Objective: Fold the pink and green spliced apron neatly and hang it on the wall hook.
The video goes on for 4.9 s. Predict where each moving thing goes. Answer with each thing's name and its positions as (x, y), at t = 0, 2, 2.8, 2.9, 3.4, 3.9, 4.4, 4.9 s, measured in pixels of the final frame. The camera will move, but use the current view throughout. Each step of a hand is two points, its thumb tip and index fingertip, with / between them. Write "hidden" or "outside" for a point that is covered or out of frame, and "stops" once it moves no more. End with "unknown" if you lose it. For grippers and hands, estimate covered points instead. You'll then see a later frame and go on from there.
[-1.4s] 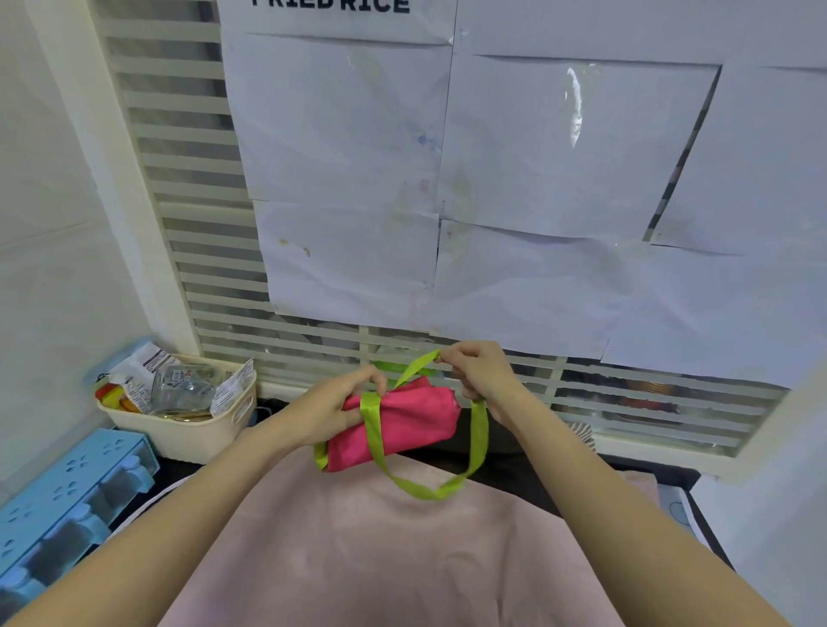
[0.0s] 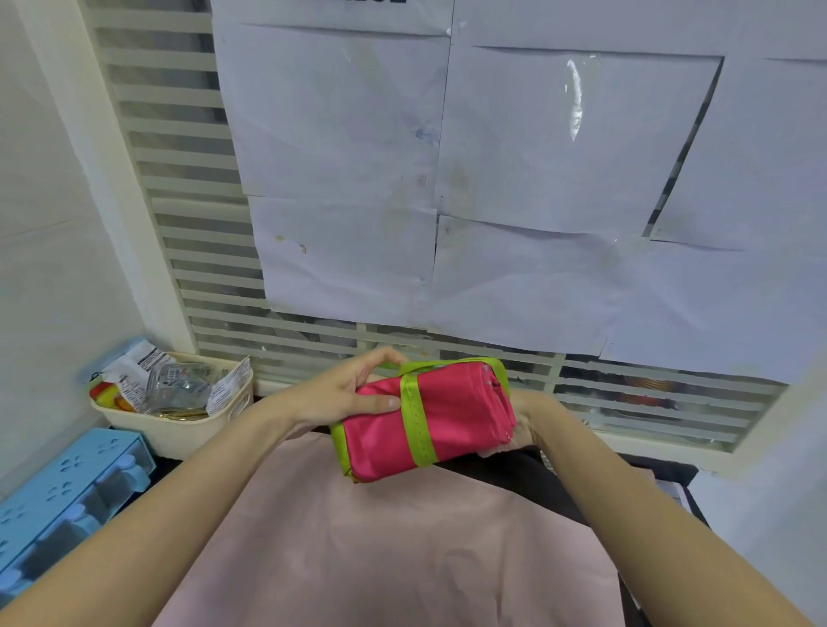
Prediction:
hot pink apron with green straps: (424, 419) (418, 406) (405, 415) (405, 414) (394, 397) (389, 372) (386, 391) (414, 391)
left hand: (404, 402)/(416, 374) (402, 410)/(412, 376) (409, 386)/(416, 386) (402, 382)/(414, 384) (386, 371)/(401, 367) (381, 355)/(389, 341) (376, 374)/(386, 364) (378, 380)/(366, 365)
right hand: (456, 421)/(442, 446) (418, 436)/(415, 443) (404, 397)/(410, 402) (407, 389)/(415, 402) (467, 342)/(444, 329) (396, 368)/(403, 355) (395, 369)/(400, 360) (413, 360)/(415, 355)

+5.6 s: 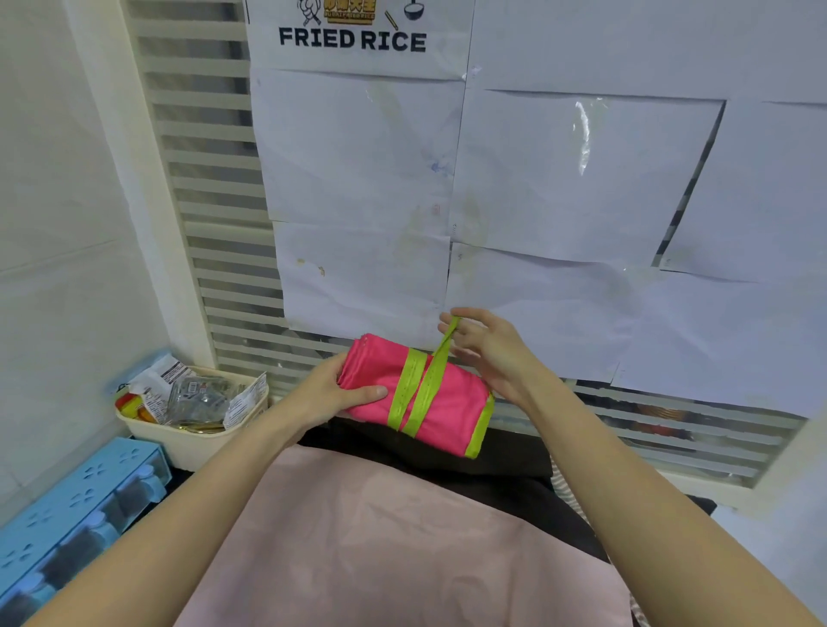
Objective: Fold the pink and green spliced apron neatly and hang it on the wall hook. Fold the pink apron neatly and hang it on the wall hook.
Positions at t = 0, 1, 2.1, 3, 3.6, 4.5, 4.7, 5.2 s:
hot pink apron with green straps: (417, 394) outside hidden hidden hidden hidden hidden hidden
pale pink apron with blue-grey straps: (401, 549) (401, 549) (401, 549) (401, 549) (401, 549) outside outside (475, 608)
left hand: (388, 392)/(386, 366) outside unknown
right hand: (454, 345)/(447, 313) outside unknown

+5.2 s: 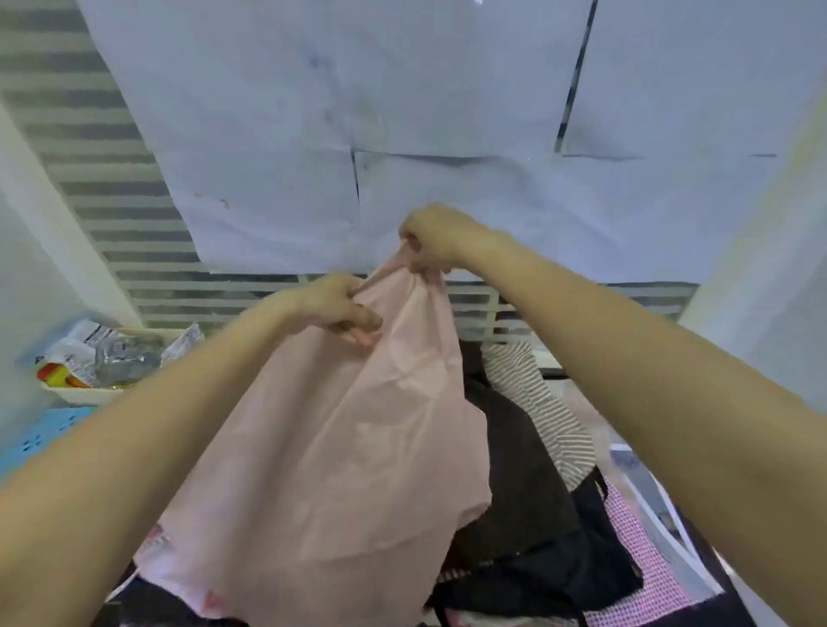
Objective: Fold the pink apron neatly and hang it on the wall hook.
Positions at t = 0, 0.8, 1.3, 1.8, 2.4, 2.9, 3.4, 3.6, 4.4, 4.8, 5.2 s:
pale pink apron with blue-grey straps: (342, 459) (375, 367) (347, 501) (385, 477) (384, 476) (405, 468) (409, 479) (402, 481) (423, 477) (426, 465) (426, 475)
left hand: (383, 323)/(384, 317) (290, 362)/(277, 351) (324, 411)/(330, 404) (381, 404)/(385, 397) (429, 513)/(446, 476) (426, 515)/(439, 480) (364, 489)/(372, 480) (343, 452)/(349, 448) (446, 423)/(473, 424) (400, 381)/(430, 348) (448, 368)/(454, 367)
right hand: (415, 259)/(417, 259) (554, 373)/(565, 366) (434, 423)/(447, 409) (514, 365)/(514, 370) (543, 468)/(565, 436) (583, 418)/(563, 380) (471, 446)/(468, 440) (413, 526)/(420, 483) (518, 369)/(513, 366) (513, 349)/(515, 352) (525, 396)/(543, 410)

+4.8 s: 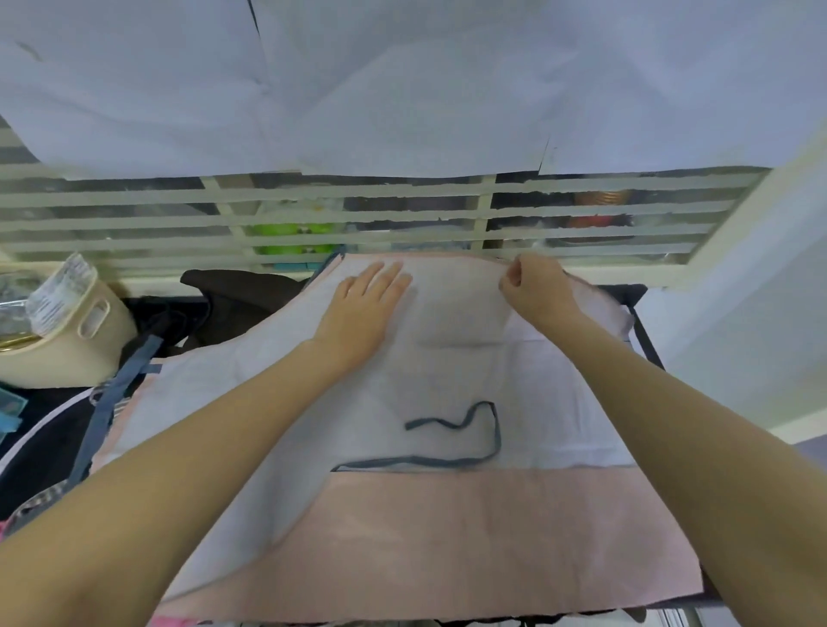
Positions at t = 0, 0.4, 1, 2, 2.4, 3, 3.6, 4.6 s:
pale pink apron with blue-grey straps: (394, 446) (393, 460) (386, 477) (372, 465) (368, 478) (387, 462) (366, 471) (381, 473)
left hand: (361, 326)/(399, 279) (423, 308)/(431, 305) (332, 360)/(353, 352) (283, 343)/(267, 341) (249, 358)/(251, 350) (249, 399)/(292, 366) (165, 305)/(172, 327) (345, 440)/(346, 440)
right hand: (510, 276)/(512, 280) (525, 342)/(549, 361) (493, 354)/(488, 357) (388, 329)/(386, 329) (305, 352)/(298, 356) (287, 424)/(294, 401) (293, 405)/(299, 405) (553, 345)/(552, 343)

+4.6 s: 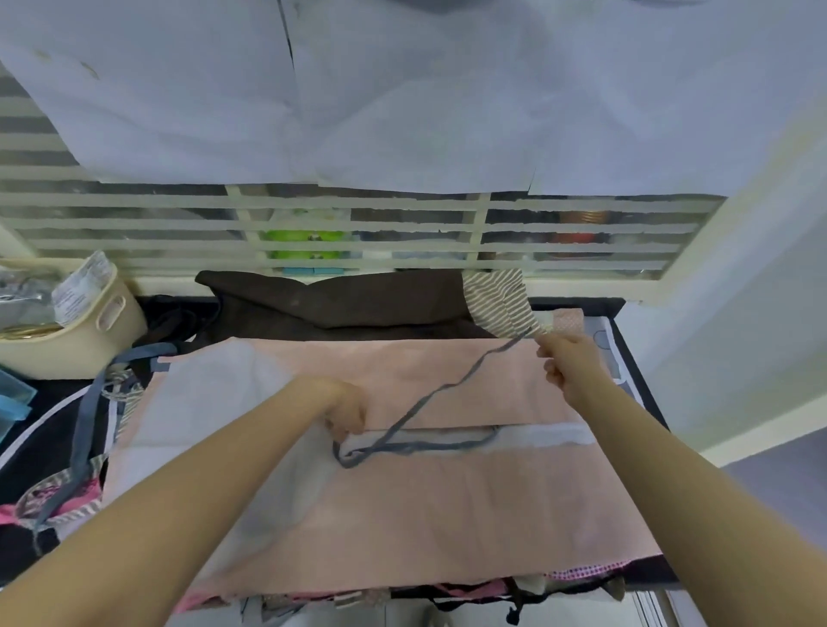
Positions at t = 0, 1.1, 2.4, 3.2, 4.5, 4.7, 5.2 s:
pale pink apron with blue-grey straps: (381, 459) (406, 455) (355, 500) (306, 443) (307, 447) (301, 443) (299, 446)
left hand: (348, 429)/(347, 431) (328, 363)/(327, 360) (148, 440)/(151, 409) (90, 286)/(60, 276) (282, 461)/(276, 468) (291, 495)/(277, 489) (327, 543)/(291, 485)
right hand: (539, 344)/(538, 343) (544, 366)/(533, 362) (301, 431)/(308, 423) (277, 390)/(281, 394) (404, 496)/(396, 491) (386, 492)/(381, 481) (423, 510)/(397, 478)

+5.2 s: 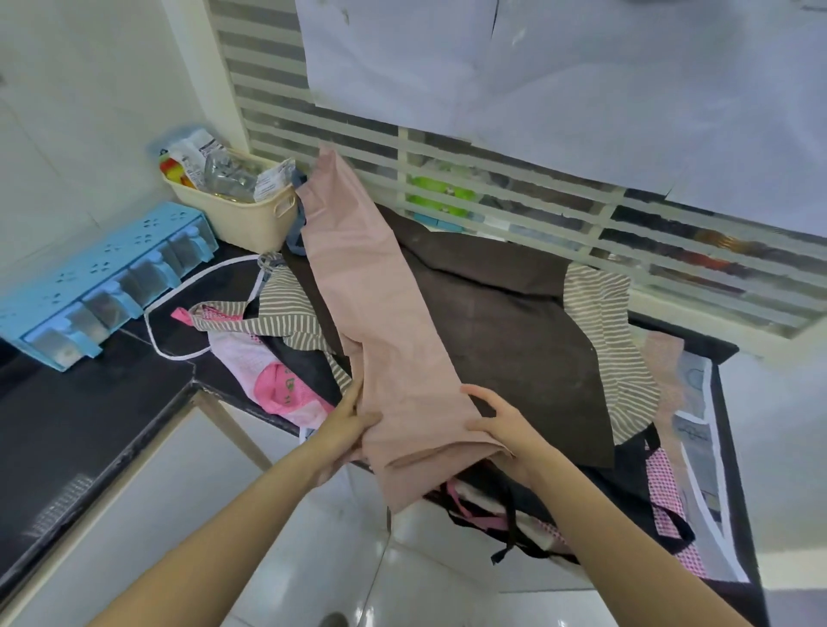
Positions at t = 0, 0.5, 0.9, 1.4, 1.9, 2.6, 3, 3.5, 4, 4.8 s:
pale pink apron with blue-grey straps: (388, 336) (379, 329) (362, 316) (369, 325) (364, 308) (356, 318) (359, 322) (353, 304) (350, 308) (357, 306)
left hand: (382, 417)/(370, 365) (364, 434)/(355, 390) (355, 458)/(370, 428) (361, 436)/(334, 403) (346, 419)/(357, 423) (327, 403)/(322, 416) (327, 409)/(321, 399) (318, 397)/(327, 396) (320, 402)/(309, 415) (317, 408)/(333, 368)
right hand: (465, 428)/(453, 395) (443, 419)/(427, 424) (430, 404)/(421, 419) (432, 420)/(435, 427) (443, 420)/(420, 395) (417, 381)/(424, 404) (418, 388)/(424, 408) (411, 395)/(403, 384) (408, 372)/(418, 386) (425, 394)/(395, 358)

